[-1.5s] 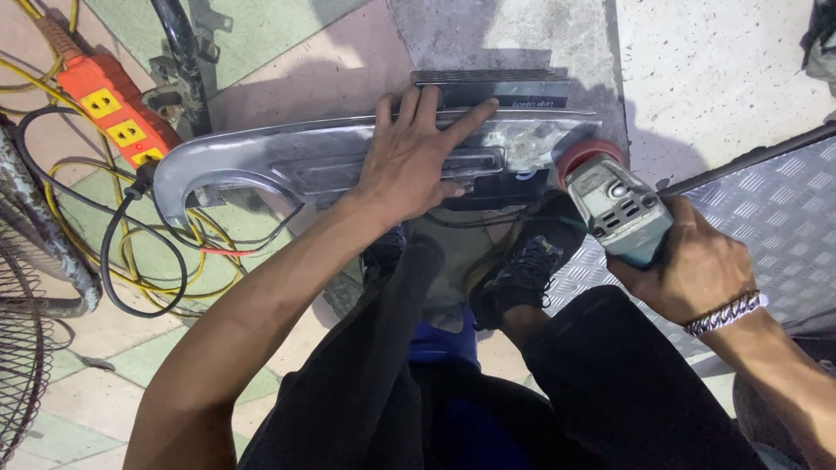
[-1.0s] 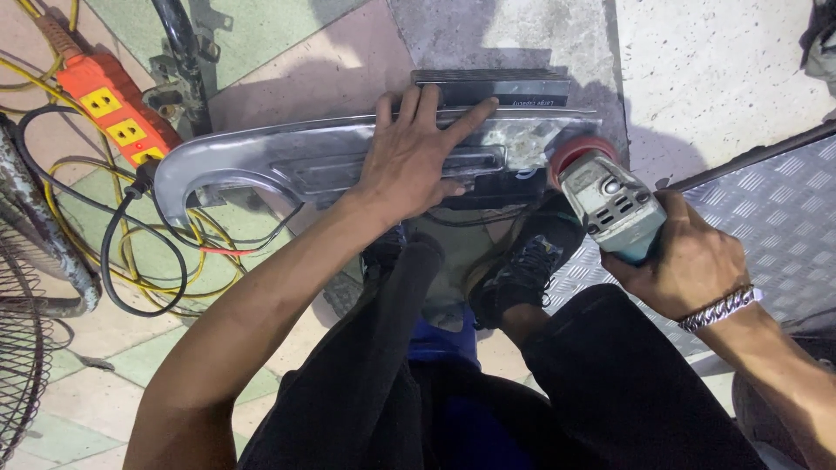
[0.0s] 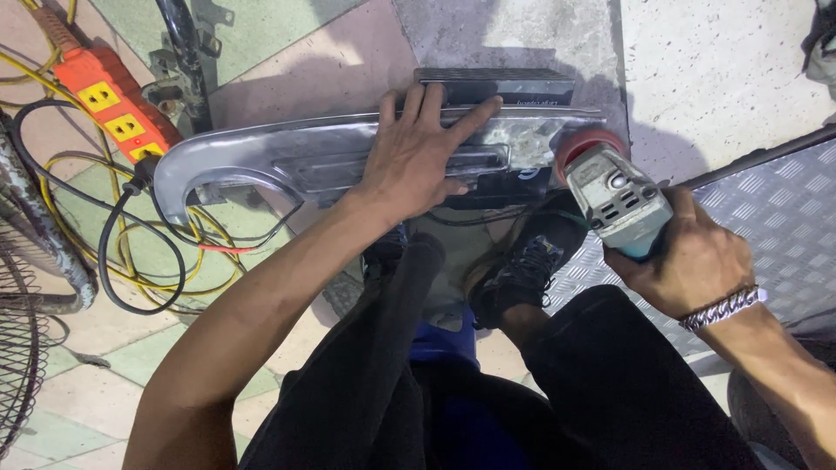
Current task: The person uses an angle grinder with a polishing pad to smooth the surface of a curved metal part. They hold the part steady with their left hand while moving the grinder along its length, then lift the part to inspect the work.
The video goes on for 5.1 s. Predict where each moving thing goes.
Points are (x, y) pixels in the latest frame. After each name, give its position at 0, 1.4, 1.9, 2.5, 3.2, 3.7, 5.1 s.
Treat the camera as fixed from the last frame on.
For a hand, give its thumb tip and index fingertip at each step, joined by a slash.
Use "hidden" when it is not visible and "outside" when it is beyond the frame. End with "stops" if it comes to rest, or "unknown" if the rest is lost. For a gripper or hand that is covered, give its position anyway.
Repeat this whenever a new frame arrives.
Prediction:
teal angle grinder with red pad: (619, 204) (617, 203) (611, 204) (611, 203) (607, 205) (602, 204) (633, 215)
curved metal chain guard: (367, 150) (367, 151) (367, 151) (366, 151) (365, 151) (363, 152) (402, 160)
left hand: (463, 182)/(497, 97) (465, 183)/(497, 97) (465, 181)/(496, 95) (460, 179)/(496, 96) (459, 179)/(496, 98) (460, 180)/(493, 97) (474, 197)/(501, 103)
right hand: (614, 242)/(672, 190) (613, 243)/(667, 188) (608, 243)/(662, 189) (610, 244)/(662, 192) (609, 247)/(661, 188) (605, 249)/(654, 192) (605, 253)/(640, 226)

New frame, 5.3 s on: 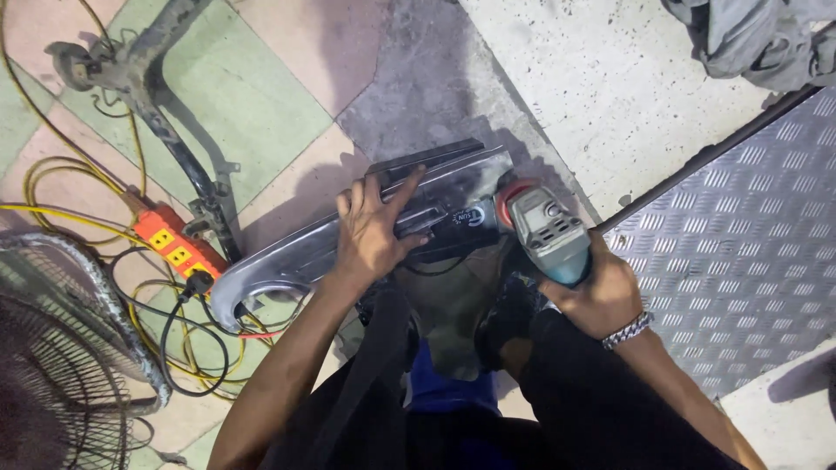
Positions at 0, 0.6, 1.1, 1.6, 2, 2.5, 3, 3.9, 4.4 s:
teal angle grinder with red pad: (551, 238) (543, 233) (542, 228) (543, 223) (545, 221) (542, 222) (527, 228) (538, 219) (591, 232)
left hand: (422, 242)/(421, 169) (415, 237)/(414, 170) (414, 235)/(413, 169) (413, 234)/(413, 169) (415, 234)/(413, 168) (414, 236)/(413, 170) (415, 235)/(412, 169) (422, 234)/(414, 161) (445, 217)/(428, 149)
right hand: (543, 282)/(578, 243) (527, 270)/(566, 235) (519, 264)/(562, 230) (517, 261)/(557, 224) (518, 257)/(560, 224) (515, 258)/(558, 226) (519, 263)/(552, 222) (522, 267)/(563, 221) (581, 242)/(591, 215)

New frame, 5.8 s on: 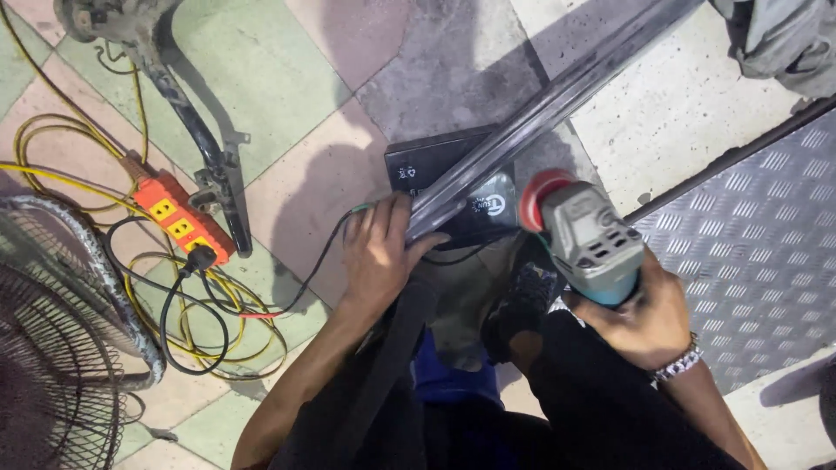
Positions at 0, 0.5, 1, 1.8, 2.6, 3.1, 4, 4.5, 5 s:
teal angle grinder with red pad: (593, 245) (559, 258) (576, 235) (535, 260) (532, 263) (521, 258) (587, 229) (644, 243) (643, 253)
curved metal chain guard: (555, 102) (526, 122) (530, 123) (527, 125) (533, 122) (522, 124) (505, 92) (516, 34) (584, 12)
left hand: (444, 236)/(406, 196) (435, 226)/(419, 197) (434, 227)/(420, 200) (434, 227)/(423, 199) (433, 230)/(425, 202) (433, 228)/(419, 198) (400, 180)/(403, 157) (436, 133)/(447, 97) (528, 174)/(520, 70)
right hand: (572, 301)/(612, 249) (547, 296)/(579, 248) (538, 274)/(593, 229) (544, 304)/(573, 254) (539, 307)/(568, 253) (520, 294)/(549, 252) (561, 276)/(600, 226) (598, 288)/(656, 237) (601, 295)/(662, 250)

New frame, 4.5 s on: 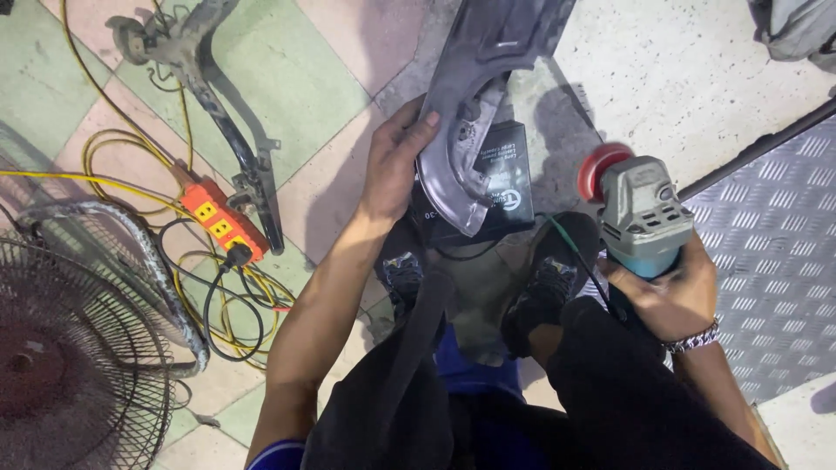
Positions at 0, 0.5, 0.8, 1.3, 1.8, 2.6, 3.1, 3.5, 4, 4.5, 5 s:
teal angle grinder with red pad: (643, 225) (649, 240) (655, 245) (648, 246) (647, 241) (659, 241) (744, 231) (780, 249) (730, 240) (691, 174) (688, 176)
curved metal chain guard: (496, 39) (534, 6) outside (619, 8) (611, 6) (565, 8) (569, 51) (590, 71) (590, 71) (590, 71) (602, 44)
left hand: (434, 123)/(445, 96) (497, 134)/(492, 59) (567, 124)/(541, 20) (596, 84)/(595, 27) (576, 82)/(585, 32) (494, 144)/(507, 116) (528, 200)/(542, 162) (659, 349)/(674, 280) (736, 328)/(685, 253) (644, 249)/(616, 204) (541, 155)/(558, 106)
right hand: (601, 269)/(657, 221) (608, 282)/(668, 236) (613, 285)/(667, 244) (605, 284)/(660, 244) (605, 280)/(655, 240) (614, 265)/(657, 238) (747, 219)/(739, 197) (780, 186)/(736, 185) (747, 196)/(698, 179) (627, 186)/(646, 187) (623, 187)/(669, 182)

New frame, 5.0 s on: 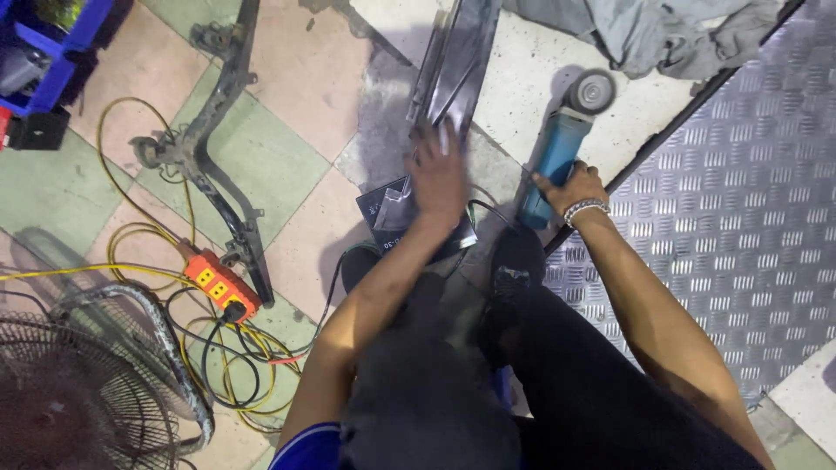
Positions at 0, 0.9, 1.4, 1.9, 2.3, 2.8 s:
teal angle grinder with red pad: (564, 146) (666, 193) stops
curved metal chain guard: (457, 72) outside outside outside (609, 0) (647, 37)
left hand: (454, 159)/(449, 120) (492, 148)/outside (520, 160)/outside (482, 162)/outside (423, 177)/(441, 36) (412, 167)/(482, 61)
right hand: (535, 177)/(575, 169) (470, 52)/outside (493, 131)/(537, 50) (469, 130)/(512, 61) outside outside

